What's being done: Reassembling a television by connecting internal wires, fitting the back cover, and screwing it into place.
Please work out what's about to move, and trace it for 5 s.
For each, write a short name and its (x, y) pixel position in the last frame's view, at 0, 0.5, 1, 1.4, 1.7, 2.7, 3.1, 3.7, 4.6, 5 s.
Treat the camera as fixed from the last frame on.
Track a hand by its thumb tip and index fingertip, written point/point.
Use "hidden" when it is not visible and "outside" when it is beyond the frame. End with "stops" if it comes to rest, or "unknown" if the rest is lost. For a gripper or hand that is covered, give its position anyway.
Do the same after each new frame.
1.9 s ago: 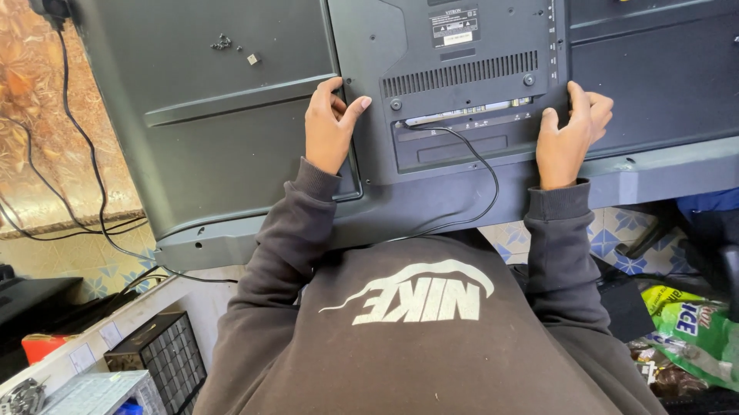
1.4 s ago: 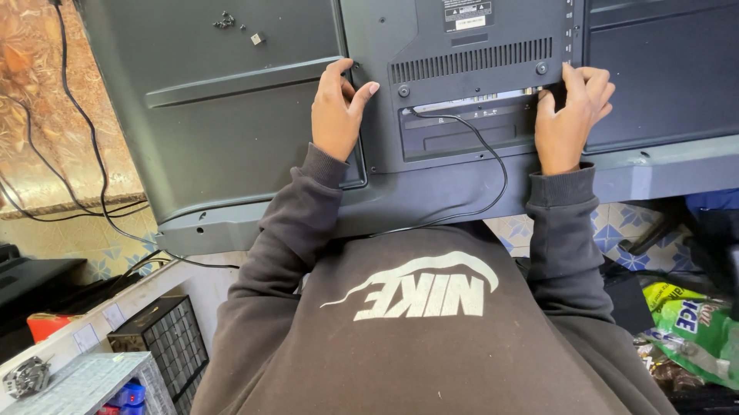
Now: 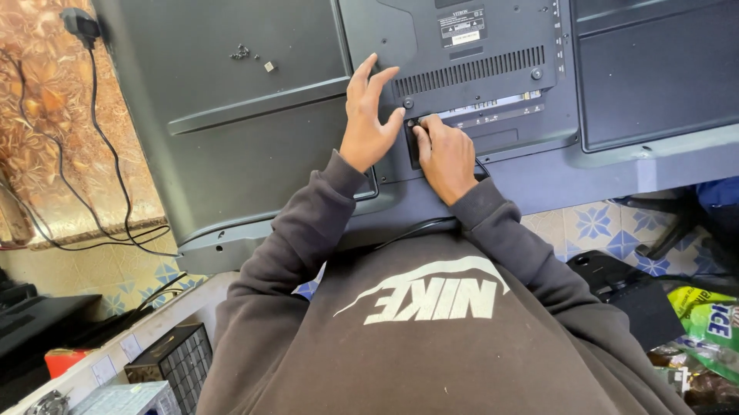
grey vented TV back cover: (463, 54) (459, 57) (467, 65) (476, 64) (475, 67) (472, 66) (472, 66) (467, 49) (464, 54) (471, 56)
black power cable: (483, 169) (472, 175) (455, 176) stops
left hand: (398, 111)/(397, 72) (399, 127)/(395, 89) (418, 175)/(419, 163) (420, 166)/(425, 159) (440, 194)/(428, 160) (420, 206)/(442, 172) (408, 241)/(437, 175) (410, 68)/(373, 29) (404, 75)/(373, 41) (466, 94)/(489, 87)
right hand: (418, 129)/(425, 133) (417, 130)/(424, 135) (517, 144)/(513, 137) (515, 147)/(513, 148) (516, 146)/(513, 146) (512, 200)/(506, 148) (516, 219)/(512, 141) (538, 50)/(561, 8) (606, 62)/(597, 33) (560, 148)/(560, 139)

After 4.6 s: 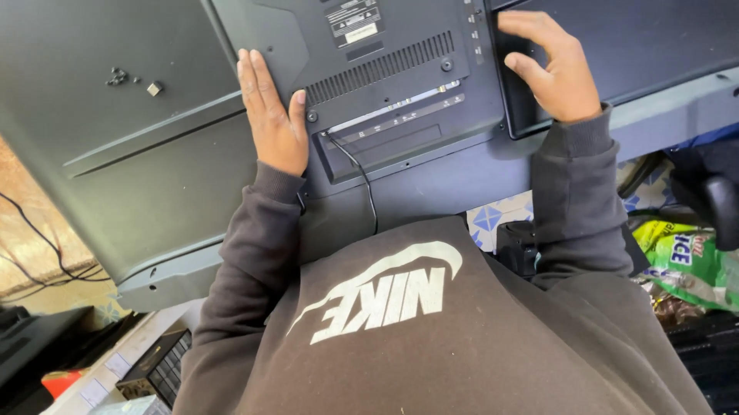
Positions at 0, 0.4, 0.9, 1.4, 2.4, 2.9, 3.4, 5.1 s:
grey vented TV back cover: (365, 53) (371, 59) (376, 64) (373, 70) (359, 86) stops
left hand: (298, 90)/(255, 57) (347, 128)/(374, 114) (416, 164)/(413, 159) (400, 173)/(410, 165) (333, 256)/(355, 194) (339, 245)/(306, 203) (336, 255)/(305, 207) (344, 254)/(316, 220)
right hand: (510, 56)/(498, 24) (479, 150)/(478, 140) (469, 144)/(470, 140) (470, 148)/(468, 144) (462, 207)/(439, 150) (441, 227)/(425, 156) (347, 190)/(342, 185) (280, 95)/(293, 104)

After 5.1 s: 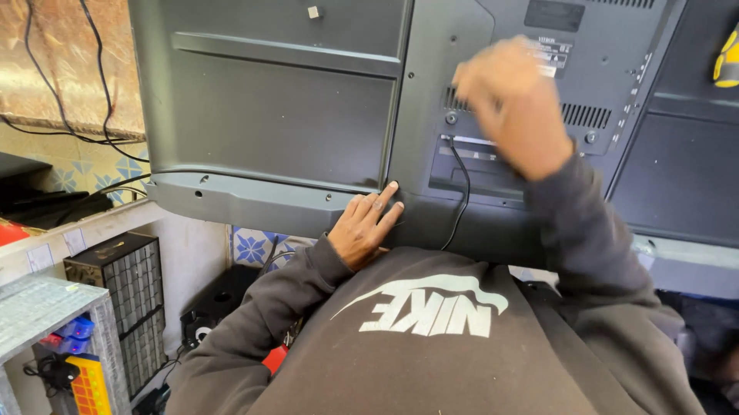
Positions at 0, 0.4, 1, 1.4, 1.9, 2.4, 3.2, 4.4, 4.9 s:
grey vented TV back cover: (533, 85) (533, 78) (540, 64) (535, 80) stops
yellow and grey screwdriver: (729, 58) (729, 58) (729, 58) (729, 58) outside outside (455, 222) (538, 228) (422, 210)
small black screw: hidden hidden hidden hidden hidden outside (337, 109) (401, 160) (368, 185)
left hand: (396, 247)/(399, 205) (381, 234)/(400, 205) (382, 241)/(401, 205) (383, 235)/(396, 203) outside outside (325, 104)/(331, 96) (397, 201)/(394, 171) (414, 240)/(429, 208)
right hand: (465, 81)/(471, 96) outside outside (453, 84)/(458, 44) (710, 68)/outside outside (547, 232)/(549, 204) (639, 250)/(649, 223) (504, 215)/(544, 193)

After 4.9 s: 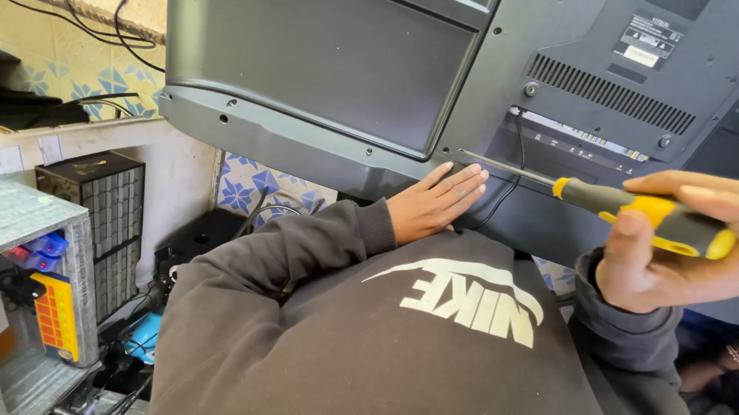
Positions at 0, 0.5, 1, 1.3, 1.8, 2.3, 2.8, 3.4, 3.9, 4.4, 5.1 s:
yellow and grey screwdriver: (566, 189) (500, 180) (454, 189) (452, 185) (450, 189) (440, 190) (446, 199) (456, 189) (462, 190) (470, 192) (477, 187)
small black screw: (461, 151) (444, 152) stops
left hand: (452, 219)/(482, 189) (451, 203)/(480, 188) (450, 204)/(478, 187) (453, 205)/(477, 187) (454, 205)/(477, 188) (452, 204)/(477, 187) (452, 204)/(473, 186) (455, 206)/(479, 187) (454, 206)/(471, 188) (452, 210)/(472, 189) (457, 216)/(480, 187)
right hand: (639, 212)/(685, 196) (531, 201)/(573, 187) (471, 219)/(452, 199) (476, 228)/(466, 194) (473, 228)/(480, 195) (458, 228)/(457, 199) (485, 230)/(443, 203) (476, 239)/(464, 201) (497, 226)/(452, 197) (460, 233)/(473, 188) (493, 230)/(481, 207)

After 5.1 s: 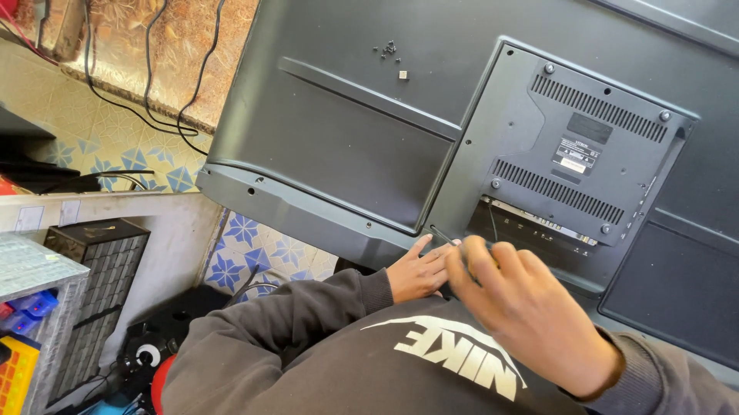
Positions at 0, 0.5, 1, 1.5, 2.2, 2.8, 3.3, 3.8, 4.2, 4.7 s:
yellow and grey screwdriver: (462, 244) (469, 251) (500, 254) (615, 306) (596, 296) (580, 290) (580, 289) (590, 293) (671, 325) (626, 319)
left hand: (447, 287)/(466, 260) (443, 288)/(462, 260) (454, 281)/(464, 267) (396, 61)/(401, 56) (358, 41)/(370, 30) (377, 52)/(377, 54) (389, 54)/(382, 55) (379, 55)/(379, 57) (435, 113)/(423, 129) (501, 203)/(507, 217)
right hand: (476, 283)/(466, 264) (507, 276)/(473, 257) (534, 278)/(561, 260) (680, 370)/(698, 366) (655, 346)/(668, 344) (633, 332)/(651, 331) (632, 330)/(651, 329) (646, 337)/(662, 339) outside (692, 381)/(700, 375)

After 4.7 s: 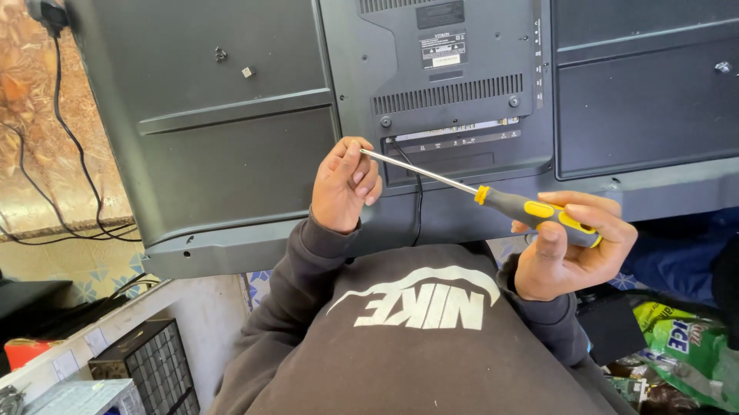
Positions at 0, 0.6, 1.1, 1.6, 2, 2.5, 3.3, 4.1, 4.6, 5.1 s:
yellow and grey screwdriver: (485, 196) (487, 201) (504, 198) (700, 212) (670, 172) (650, 161) (619, 173) (620, 169) (614, 166) (606, 169)
small black screw: (360, 150) (363, 154) (384, 144) (565, 164) (589, 150) (584, 145) (558, 146) (553, 151) stops
left hand: (355, 143)/(369, 153) (358, 147)/(372, 156) (367, 139)/(400, 134) (485, 210)/(481, 163) (482, 223)/(497, 163) stops
right hand: (554, 227)/(576, 212) (555, 228)/(571, 222) (568, 242)/(596, 229) outside outside (707, 154)/(730, 152) (666, 202)/(671, 142) (644, 171)/(671, 159) (642, 182)/(653, 141) (618, 175)/(654, 144)

